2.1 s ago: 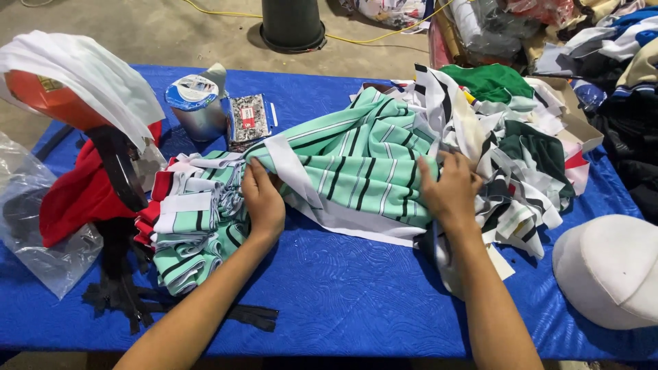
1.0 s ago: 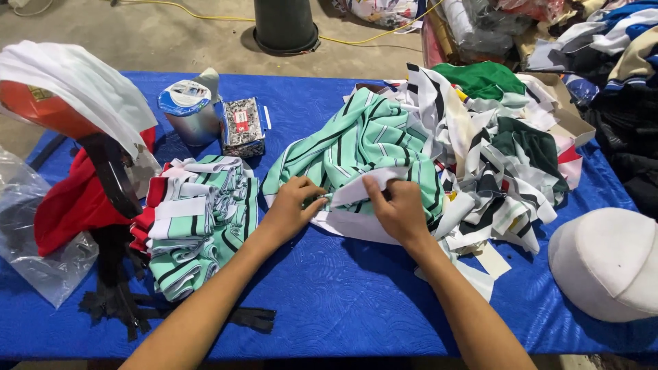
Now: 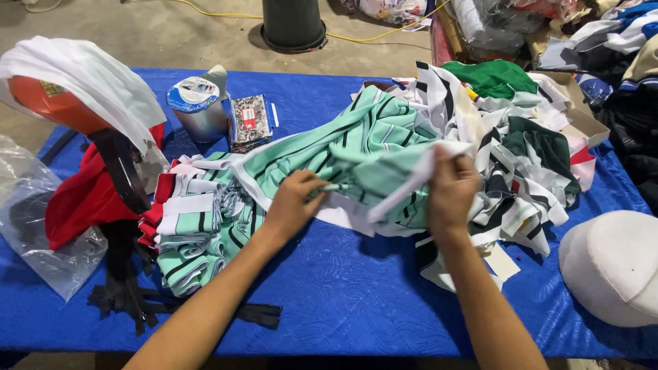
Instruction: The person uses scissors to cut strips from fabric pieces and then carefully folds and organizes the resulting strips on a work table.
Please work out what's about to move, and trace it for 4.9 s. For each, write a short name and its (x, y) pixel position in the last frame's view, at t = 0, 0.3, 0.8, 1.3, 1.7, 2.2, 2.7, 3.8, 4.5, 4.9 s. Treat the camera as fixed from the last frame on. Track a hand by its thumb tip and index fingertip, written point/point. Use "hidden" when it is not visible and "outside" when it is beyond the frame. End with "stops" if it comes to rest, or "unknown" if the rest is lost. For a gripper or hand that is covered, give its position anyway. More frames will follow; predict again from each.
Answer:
mint striped fabric piece with white border: (375, 180) (380, 171) (358, 166) (386, 157) (348, 203) (356, 199) (334, 206) (346, 184) (361, 195) (358, 188)
left hand: (325, 195)/(329, 187) (294, 164)/(304, 173) (268, 160)/(282, 169) (346, 211)/(339, 165) (330, 191)/(334, 174) (317, 242)/(348, 177) (302, 169)/(309, 190) (356, 205)/(349, 190) (322, 181)/(268, 125) (284, 157)/(288, 156)
right hand: (438, 146)/(434, 150) (440, 159)/(484, 147) (419, 154)/(421, 159) (409, 164)/(397, 173) (354, 202)/(347, 192) (362, 186)/(378, 196) (361, 195)/(354, 186) (351, 192)/(351, 193) (380, 181)/(407, 159) (417, 173)/(419, 161)

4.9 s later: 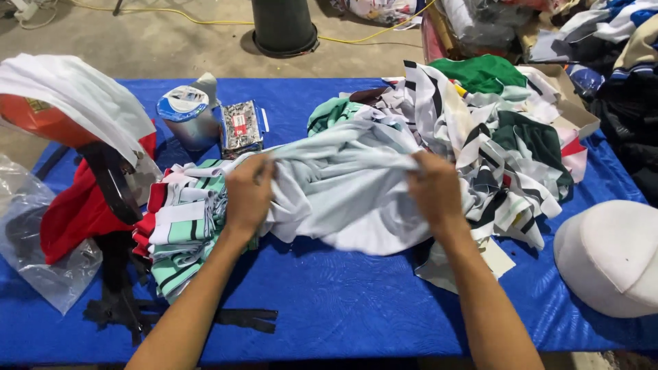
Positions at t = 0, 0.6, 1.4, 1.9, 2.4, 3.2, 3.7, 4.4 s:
mint striped fabric piece with white border: (347, 190) (350, 174) (375, 182) (454, 180) (315, 206) (315, 250) (302, 223) (311, 253)
mint striped fabric piece with white border: (331, 116) (331, 116) (331, 116) (331, 116) (331, 116) (310, 157) (392, 67) (323, 190)
left hand: (272, 162)/(276, 162) (322, 205)/(304, 161) (350, 244)/(346, 192) (292, 184)/(293, 155) (348, 239)/(354, 189) (323, 246)/(307, 246) (279, 198)/(275, 161) (295, 206)/(315, 188)
right hand: (407, 172)/(408, 160) (383, 172)/(378, 164) (350, 201)/(342, 184) (325, 234)/(315, 223) (363, 195)/(356, 189) (299, 204)/(286, 165) (425, 28)/(404, 24) (331, 206)/(327, 164)

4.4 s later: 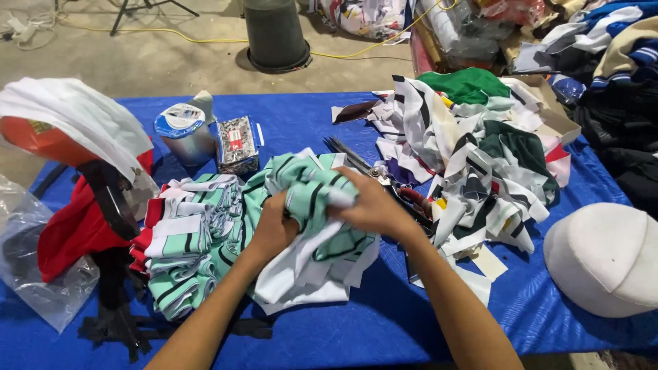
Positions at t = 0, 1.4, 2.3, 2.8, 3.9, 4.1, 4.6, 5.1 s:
mint striped fabric piece with white border: (308, 262) (307, 227) (309, 228) (303, 230) (307, 232) (308, 231) (320, 222) (324, 183)
mint striped fabric piece with white border: (319, 200) (467, 119) stops
large tailor scissors: (380, 179) (380, 179) (380, 179) (380, 179) (362, 173) hidden hidden hidden
bunch of white and maroon fabric scraps: (393, 139) (382, 129) (386, 168) (385, 161) (410, 164) (413, 153) (412, 159) (412, 159)
left hand: (291, 217)/(311, 199) (288, 208)/(301, 186) (289, 214)/(304, 188) (282, 208)/(296, 194) (299, 227)/(313, 184) (298, 225)/(313, 195) (323, 213)/(309, 174) (241, 190)/(253, 161)
right hand: (326, 215)/(321, 175) (394, 156)/(395, 149) (410, 164)/(429, 166) (338, 216)/(360, 177) (380, 191)/(366, 165) (404, 185)/(400, 157) (369, 182)/(362, 177) (414, 160)/(399, 169)

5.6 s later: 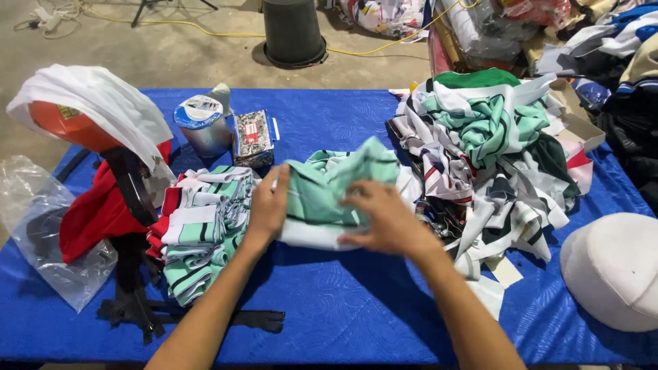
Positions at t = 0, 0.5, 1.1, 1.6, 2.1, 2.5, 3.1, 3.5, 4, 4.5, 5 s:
mint striped fabric piece with white border: (334, 195) (339, 192) (345, 259) (350, 229) (363, 221) (368, 228) (363, 225) (384, 225) (370, 241) (372, 249) (372, 243)
left hand: (285, 162)/(295, 166) (288, 171)/(295, 166) (356, 229)/(346, 192) (356, 175)/(323, 143) (362, 201)/(375, 168) (362, 223)/(353, 196) (337, 159)/(343, 172) (373, 223)/(370, 192) (326, 166)/(334, 163) (355, 215)/(342, 181) (335, 182)/(318, 154)
right hand: (341, 241)/(341, 205) (392, 171)/(396, 193) (348, 211)/(368, 177) (315, 295)/(317, 231) (350, 254)/(360, 222) (377, 185)/(384, 182) (393, 152)/(400, 156) (377, 168)/(400, 139) (347, 178)/(346, 189) (357, 183)/(363, 174) (393, 152)/(400, 141)

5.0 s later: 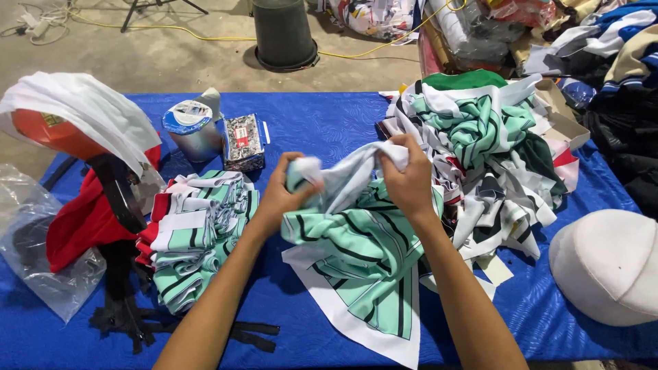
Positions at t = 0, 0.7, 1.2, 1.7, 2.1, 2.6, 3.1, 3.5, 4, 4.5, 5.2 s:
left hand: (321, 187)/(304, 160) (282, 163)/(257, 139) (307, 167)/(275, 129) (300, 192)/(302, 183) (344, 212)/(331, 206) (329, 186)/(324, 178) (334, 194)/(335, 191) (323, 187)/(320, 173) (306, 183)/(310, 160) (311, 178)/(319, 178) (296, 173)/(317, 175)
right hand: (378, 156)/(384, 145) (333, 212)/(341, 187) (374, 188)/(362, 178) (376, 159)/(387, 161) (383, 175)/(390, 150) (334, 190)/(333, 193) (330, 187)/(357, 148) (363, 168)/(372, 160) (385, 166)/(378, 165) (353, 174)/(342, 180) (357, 175)/(362, 170)

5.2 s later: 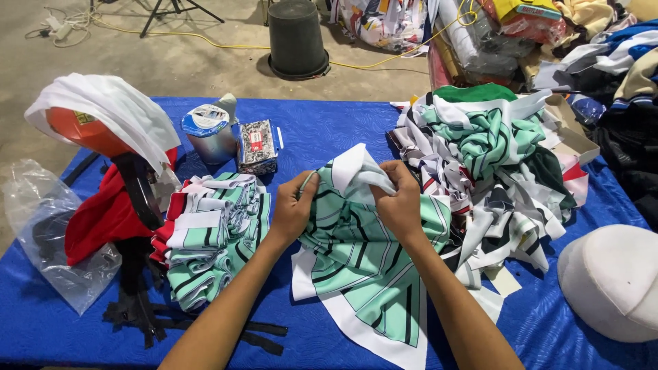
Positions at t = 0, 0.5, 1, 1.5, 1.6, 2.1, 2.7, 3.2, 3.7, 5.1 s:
left hand: (310, 175)/(330, 177) (342, 206)/(335, 151) (310, 173)/(310, 172) (284, 164)/(297, 164) (272, 161)/(293, 158) (286, 163)/(297, 170) (335, 189)/(328, 154) (339, 195)/(325, 191) (313, 185)/(318, 187) (309, 182)/(314, 177)
right hand: (369, 178)/(375, 174) (352, 199)/(343, 190) (368, 178)/(365, 172) (386, 169)/(375, 158) (384, 167)/(374, 163) (368, 183)/(377, 167) (351, 196)/(343, 191) (365, 184)/(358, 172) (379, 159)/(380, 198) (361, 199)/(371, 171)

